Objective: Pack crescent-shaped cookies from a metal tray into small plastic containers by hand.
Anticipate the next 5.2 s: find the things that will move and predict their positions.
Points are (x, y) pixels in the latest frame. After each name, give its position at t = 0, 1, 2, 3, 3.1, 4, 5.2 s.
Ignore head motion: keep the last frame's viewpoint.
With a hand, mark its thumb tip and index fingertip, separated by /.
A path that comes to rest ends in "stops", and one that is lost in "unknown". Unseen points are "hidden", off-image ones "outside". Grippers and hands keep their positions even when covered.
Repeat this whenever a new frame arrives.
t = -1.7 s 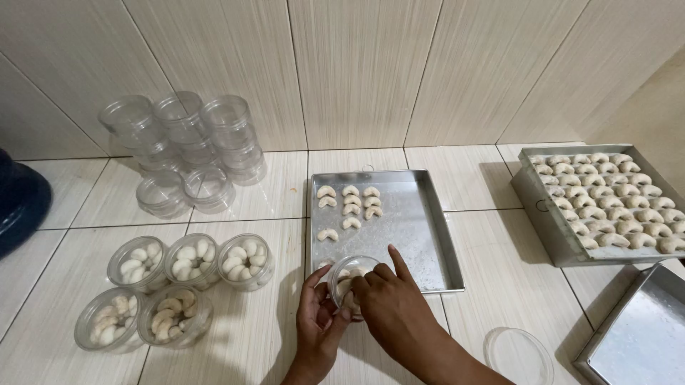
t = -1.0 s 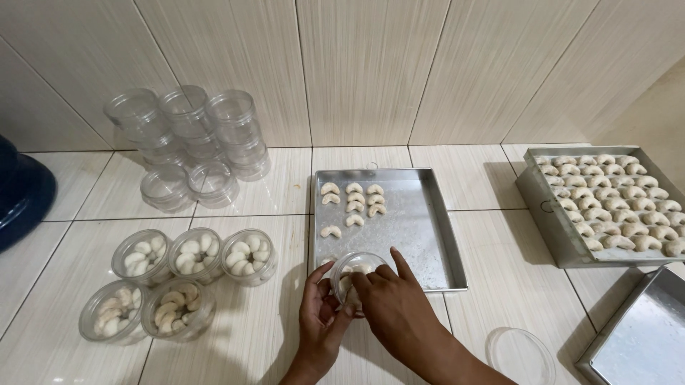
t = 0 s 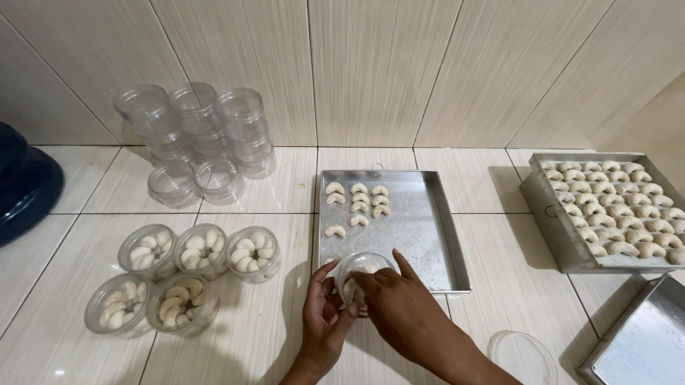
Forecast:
clear round plastic container: (364, 281) (403, 334) (397, 334) (397, 335) (397, 334) (399, 333) (359, 286)
pale crescent cookie: hidden (364, 271) (364, 271) (363, 268) (363, 268) (385, 258) (405, 240)
left hand: (355, 305)/(337, 260) (379, 339)/(388, 296) (376, 339)/(386, 298) (379, 339)/(386, 303) (379, 339)/(385, 301) (376, 339)/(386, 298) (345, 305)/(330, 259)
right hand: (370, 309)/(357, 280) (425, 254)/(421, 235) (412, 247)/(400, 242) (362, 277)/(358, 271) (364, 277)/(359, 268) (392, 258)/(388, 249) (409, 251)/(408, 241)

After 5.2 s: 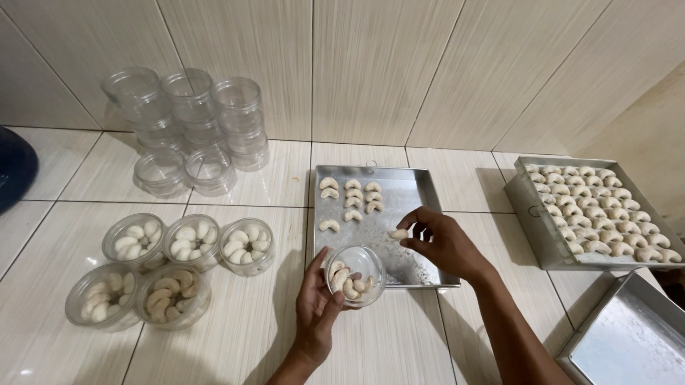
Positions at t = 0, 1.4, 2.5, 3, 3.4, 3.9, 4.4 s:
clear round plastic container: (355, 276) (361, 280) (361, 279) (358, 279) (355, 280) (357, 284) (361, 293)
left hand: (342, 294)/(327, 250) (362, 305)/(343, 257) (357, 306)/(340, 257) (349, 301)/(335, 255) (338, 297)/(332, 256) (336, 293)/(336, 260) (337, 298)/(342, 266)
right hand: (403, 244)/(402, 235) (365, 277)/(364, 269) (367, 286)/(363, 275) (396, 281)/(384, 259) (420, 256)/(420, 238) (423, 244)/(414, 229) (422, 243)/(420, 232)

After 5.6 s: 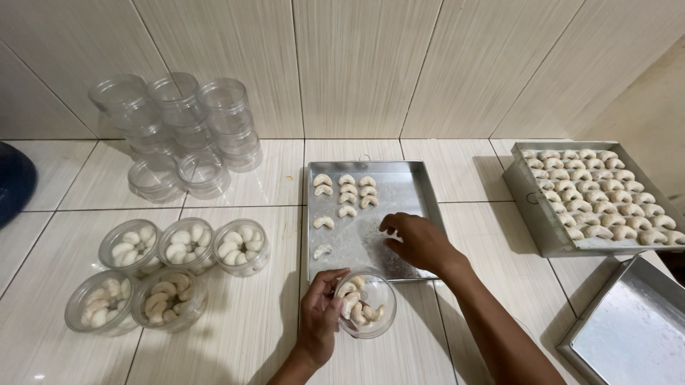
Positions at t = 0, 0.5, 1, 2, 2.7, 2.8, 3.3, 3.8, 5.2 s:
clear round plastic container: (364, 304) (367, 309) (369, 310) (371, 310) (370, 306) (371, 307) (371, 307) (363, 295) (352, 271)
pale crescent cookie: (323, 221) (323, 221) (315, 221) (352, 230) (354, 232) stops
pale crescent cookie: (369, 200) (369, 200) (369, 200) (369, 200) (369, 200) (369, 200) (367, 200) (372, 208) (397, 238)
left hand: (340, 303)/(350, 272) (343, 305)/(356, 277) (347, 305)/(358, 277) (347, 304)/(357, 276) (345, 305)/(356, 274) (347, 305)/(356, 273) (347, 305)/(356, 274) (341, 300)/(342, 257) (336, 291)/(337, 268)
right hand: (391, 242)/(385, 232) (350, 216)/(340, 204) (321, 225)/(314, 222) (365, 230)/(360, 223) (362, 236)/(360, 228) (362, 239)/(361, 229) (371, 204)/(367, 195) (375, 210)/(372, 201) (401, 246)/(396, 233)

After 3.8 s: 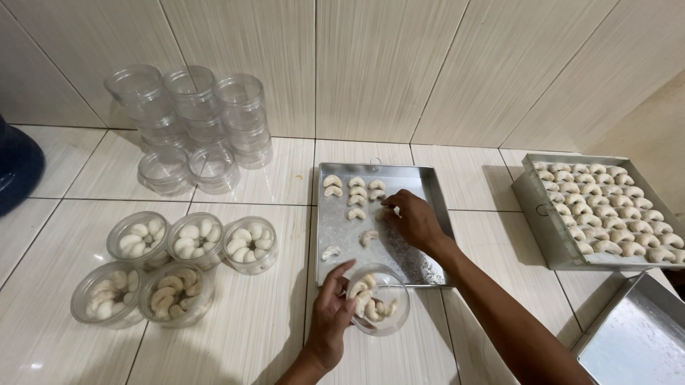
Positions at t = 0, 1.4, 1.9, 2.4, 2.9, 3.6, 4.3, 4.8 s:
clear round plastic container: (377, 299) (365, 275) (366, 277) (368, 279) stops
pale crescent cookie: (382, 213) (415, 242) (376, 267) hidden hidden hidden hidden hidden
left hand: (355, 303)/(356, 261) (349, 294)/(349, 271) (365, 304)/(354, 271) (373, 311)/(357, 281) (375, 311)/(357, 280) stops
right hand: (388, 215)/(384, 205) (421, 253)/(416, 239) (379, 271)/(373, 258) (369, 272)/(369, 271) (373, 281)/(369, 271) (369, 280)/(371, 276) (374, 293)/(372, 288) (365, 286)/(375, 286)

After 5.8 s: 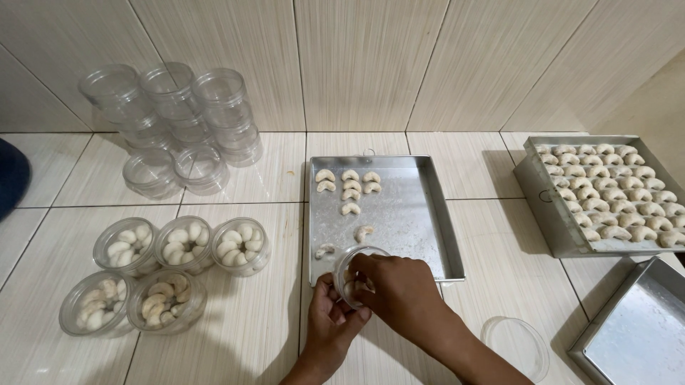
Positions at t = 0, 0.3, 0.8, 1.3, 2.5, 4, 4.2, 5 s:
clear round plastic container: (363, 276) (361, 276) (360, 277) (362, 278) (379, 295) (384, 309) (382, 311) (376, 315)
left hand: (366, 314)/(346, 273) (365, 310)/(349, 274) (361, 308)/(347, 271) (362, 310)/(351, 271) (364, 312)/(358, 279) (384, 349)/(369, 270) (375, 355)/(369, 271) (367, 349)/(366, 270)
right hand: (360, 296)/(357, 282) (356, 291)/(358, 279) (379, 280)/(370, 263) (366, 281)/(363, 263) (421, 233)/(418, 217) (376, 247)/(367, 234) (369, 233)/(360, 224) (334, 248)/(325, 239)

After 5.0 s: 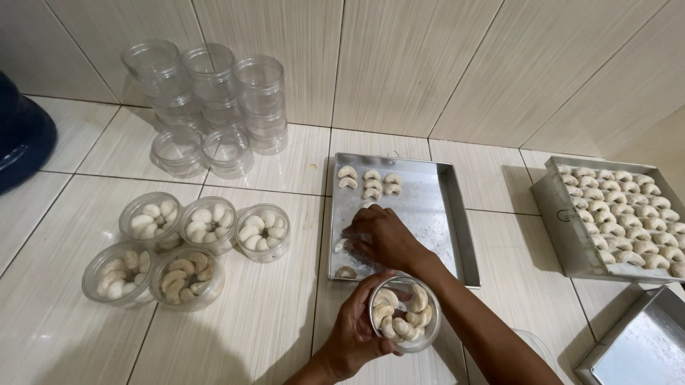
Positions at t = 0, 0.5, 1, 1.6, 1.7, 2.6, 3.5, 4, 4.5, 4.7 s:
clear round plastic container: (405, 314) (387, 292) (372, 273) (375, 273) (375, 274) (378, 277) (381, 287) (413, 315) stops
white powdered crescent cookie: (342, 245) (353, 235) (412, 215) (401, 253) (390, 262) hidden (367, 270) (403, 297) stops
left hand: (397, 346)/(394, 270) (370, 308)/(369, 259) (364, 294)/(344, 244) (370, 296)/(349, 247) (371, 299)/(348, 247) (381, 304)/(356, 249) (377, 319)/(362, 254) (408, 348)/(395, 278) (408, 354)/(399, 280) (406, 347)/(400, 280)
right hand: (356, 246)/(347, 236) (365, 244)/(361, 231) (419, 224)/(414, 210) (413, 266)/(412, 250) (401, 274)/(398, 259) (379, 285)/(375, 271) (447, 222)/(454, 234) (450, 235)/(444, 226) (443, 234)/(453, 238) (440, 235)/(452, 242)

